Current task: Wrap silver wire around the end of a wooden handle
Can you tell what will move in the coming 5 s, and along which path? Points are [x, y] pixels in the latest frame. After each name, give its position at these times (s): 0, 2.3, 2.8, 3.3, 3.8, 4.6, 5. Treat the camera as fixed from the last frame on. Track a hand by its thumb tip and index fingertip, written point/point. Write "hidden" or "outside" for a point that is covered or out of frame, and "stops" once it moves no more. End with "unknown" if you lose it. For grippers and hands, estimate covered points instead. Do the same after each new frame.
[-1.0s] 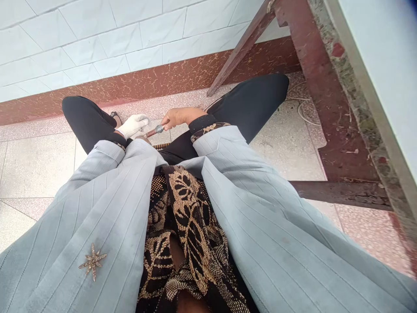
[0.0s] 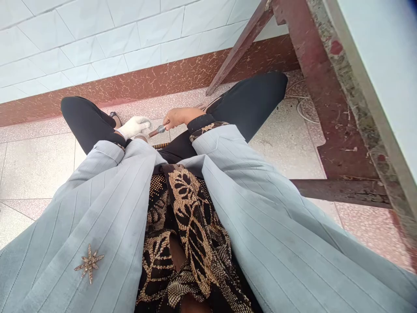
wooden handle wrapped with silver wire: [164, 127] [161, 125] [161, 103] [161, 126] [163, 96] [157, 113] [163, 116]
left hand: [149, 127]/[148, 128] [149, 122]/[146, 122] [154, 126]/[151, 128] [150, 123]/[147, 123] [155, 127]/[152, 129] [154, 119]/[148, 122] [154, 130]/[151, 132]
right hand: [164, 131]/[164, 129] [159, 130]/[161, 129] [158, 109]/[158, 109] [155, 130]/[157, 129] [159, 102]/[156, 102] [153, 117]/[152, 120] [164, 121]/[163, 121]

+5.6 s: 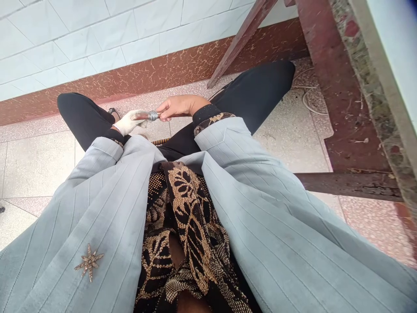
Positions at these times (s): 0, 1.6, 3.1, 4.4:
wooden handle wrapped with silver wire: [158, 115] [163, 121] [155, 114] [159, 96]
small flat stick spool: [144, 125] hidden [155, 139] [143, 134]
right hand: [154, 121]/[157, 123] [165, 124]/[165, 123] [152, 121]/[152, 122] [150, 100]/[150, 105]

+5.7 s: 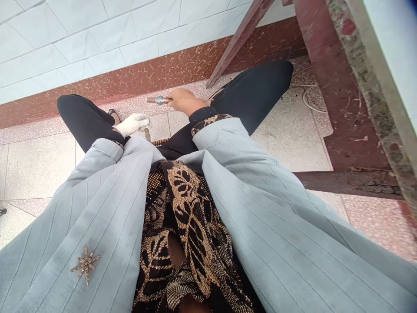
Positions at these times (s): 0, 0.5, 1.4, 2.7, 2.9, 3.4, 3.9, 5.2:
wooden handle wrapped with silver wire: [165, 101] [158, 121] [159, 123] [153, 104] [162, 87] [161, 120] [153, 105] [159, 121]
small flat stick spool: [147, 135] [144, 136] hidden hidden [147, 134] [156, 138] [150, 138] hidden
left hand: [154, 123]/[148, 125] [140, 109]/[138, 112] [147, 107]/[139, 111] [150, 113]/[144, 117] [153, 123]/[148, 125] [151, 108]/[143, 115] [148, 113]/[141, 116] [153, 122]/[147, 122]
right hand: [163, 104]/[164, 103] [161, 126]/[156, 124] [162, 126]/[159, 125] [154, 111]/[148, 109] [158, 93]/[152, 86] [166, 120]/[162, 121] [155, 113]/[143, 109] [162, 125]/[160, 125]

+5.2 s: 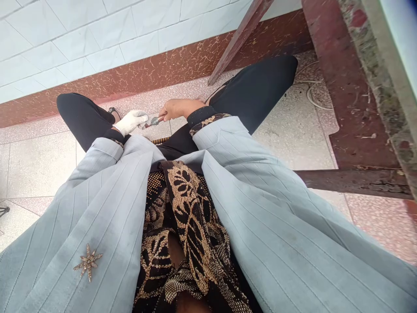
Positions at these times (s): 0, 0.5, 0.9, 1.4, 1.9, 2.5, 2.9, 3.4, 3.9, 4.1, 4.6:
wooden handle wrapped with silver wire: [160, 119] [153, 102] [161, 112] [156, 116] [161, 113] [158, 121] [160, 101] [160, 120] [164, 80] [164, 104] [155, 118]
small flat stick spool: hidden hidden hidden hidden [155, 139] [153, 137] [152, 138] [149, 136] [148, 132] [152, 133] [148, 132]
left hand: [153, 120]/[147, 121] [153, 110]/[147, 115] [154, 124]/[149, 126] [150, 113]/[144, 116] [158, 120]/[148, 124] [148, 112]/[141, 113] [155, 119]/[148, 123] [147, 116]/[142, 116] [156, 119]/[149, 122] [156, 116]/[147, 120] [146, 103]/[140, 110]
right hand: [162, 123]/[161, 123] [154, 108]/[146, 106] [165, 115]/[165, 114] [157, 121]/[154, 120] [163, 117]/[163, 117] [155, 127]/[158, 125] [159, 106]/[155, 105] [162, 126]/[162, 124] [160, 87]/[154, 88] [166, 106]/[164, 107] [152, 124]/[154, 122]

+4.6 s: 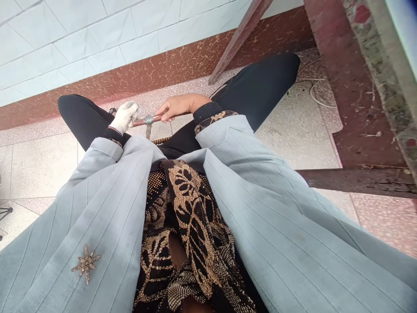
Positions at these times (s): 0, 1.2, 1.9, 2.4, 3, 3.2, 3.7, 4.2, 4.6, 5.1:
wooden handle wrapped with silver wire: [155, 118] [158, 121] [163, 113] [155, 105] [162, 108] [161, 119] [161, 88] [161, 119] [157, 114] [159, 100]
small flat stick spool: [149, 132] [150, 135] [138, 132] [144, 135] [151, 137] [154, 138] [150, 137] [149, 136] stops
left hand: [146, 103]/[140, 110] [150, 108]/[141, 114] [146, 109]/[141, 113] [148, 108]/[143, 114] [149, 115]/[145, 118] [144, 112]/[142, 116] [154, 117]/[148, 121] [152, 121]/[146, 122] [149, 109]/[143, 114] [154, 124]/[150, 126]
right hand: [153, 124]/[154, 122] [159, 128]/[163, 127] [169, 118]/[167, 117] [156, 114]/[148, 109] [167, 113]/[166, 112] [167, 125]/[165, 122] [159, 97]/[153, 97] [161, 123]/[163, 122] [152, 117]/[159, 122] [160, 106]/[159, 105]

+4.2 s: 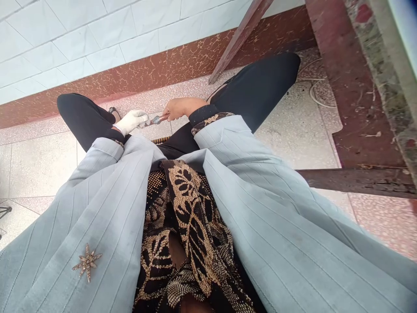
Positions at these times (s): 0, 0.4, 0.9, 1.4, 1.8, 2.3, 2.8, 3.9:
wooden handle wrapped with silver wire: [161, 118] [157, 113] [159, 99] [164, 123] [157, 106] [164, 108] [158, 116] [159, 124]
left hand: [152, 120]/[146, 121] [149, 109]/[143, 113] [154, 124]/[150, 126] [148, 120]/[146, 119] [151, 108]/[144, 113] [152, 114]/[144, 117] [146, 104]/[139, 110] [148, 120]/[144, 117]
right hand: [161, 122]/[163, 121] [152, 116]/[159, 121] [160, 105]/[159, 104] [168, 125]/[169, 125] [155, 110]/[152, 111] [167, 113]/[167, 112] [160, 121]/[158, 121] [158, 125]/[162, 125]

